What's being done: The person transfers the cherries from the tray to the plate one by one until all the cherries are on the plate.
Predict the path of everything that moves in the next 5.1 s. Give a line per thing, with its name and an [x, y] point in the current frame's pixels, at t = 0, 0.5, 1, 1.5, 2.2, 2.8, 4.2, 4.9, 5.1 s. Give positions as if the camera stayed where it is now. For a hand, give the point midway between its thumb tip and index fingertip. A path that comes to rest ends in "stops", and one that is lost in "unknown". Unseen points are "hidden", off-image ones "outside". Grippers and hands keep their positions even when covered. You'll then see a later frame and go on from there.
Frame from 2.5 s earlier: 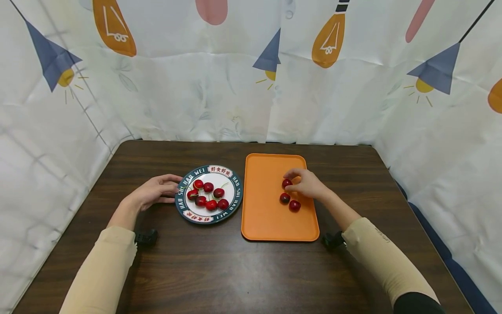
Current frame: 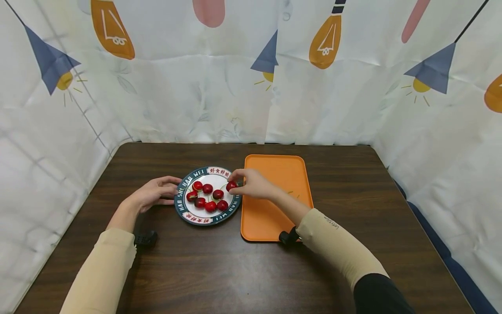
red cherry: [231, 187] [224, 183] [217, 184] [217, 180] stops
right hand: [220, 188] [212, 185] [206, 185] [221, 180] [259, 177] [275, 188] [274, 196] stops

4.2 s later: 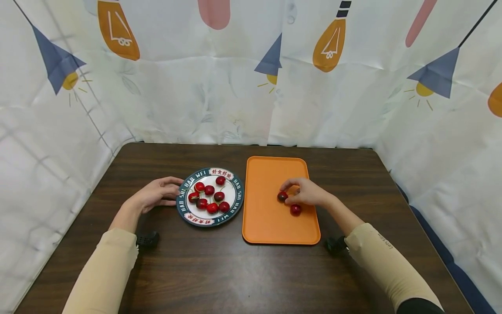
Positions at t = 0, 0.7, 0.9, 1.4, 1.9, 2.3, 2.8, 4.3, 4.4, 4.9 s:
red cherry: [282, 197] [279, 196] [280, 196] [274, 190] [269, 187] [261, 184] [248, 184] [225, 186] [224, 186] [220, 186]
right hand: [276, 198] [272, 198] [272, 198] [266, 193] [261, 189] [253, 185] [238, 186] [215, 188] [214, 188] [210, 188]

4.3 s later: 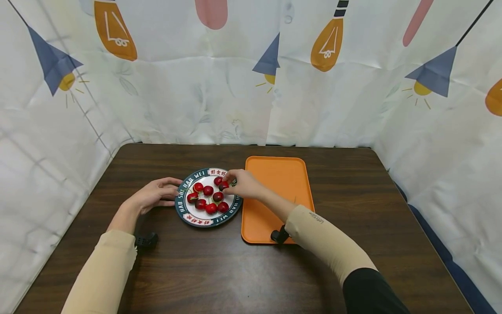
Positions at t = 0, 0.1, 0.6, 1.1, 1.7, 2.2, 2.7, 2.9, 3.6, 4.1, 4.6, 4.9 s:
right hand: [214, 189] [213, 189] [208, 189] [213, 186] [235, 188] [255, 190] [272, 190] [277, 192] [289, 201] [289, 210] stops

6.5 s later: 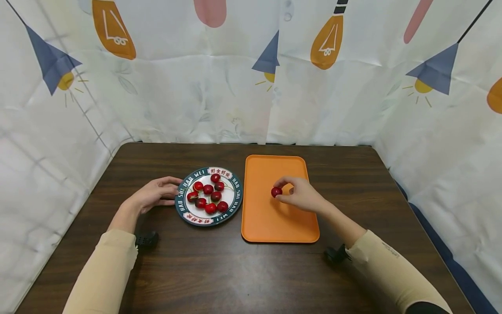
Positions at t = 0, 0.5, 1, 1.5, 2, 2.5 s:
red cherry: [276, 192] [262, 191] [246, 191] [234, 195] [226, 195] [230, 197]
right hand: [268, 195] [253, 193] [237, 194] [224, 197] [222, 194] [240, 190]

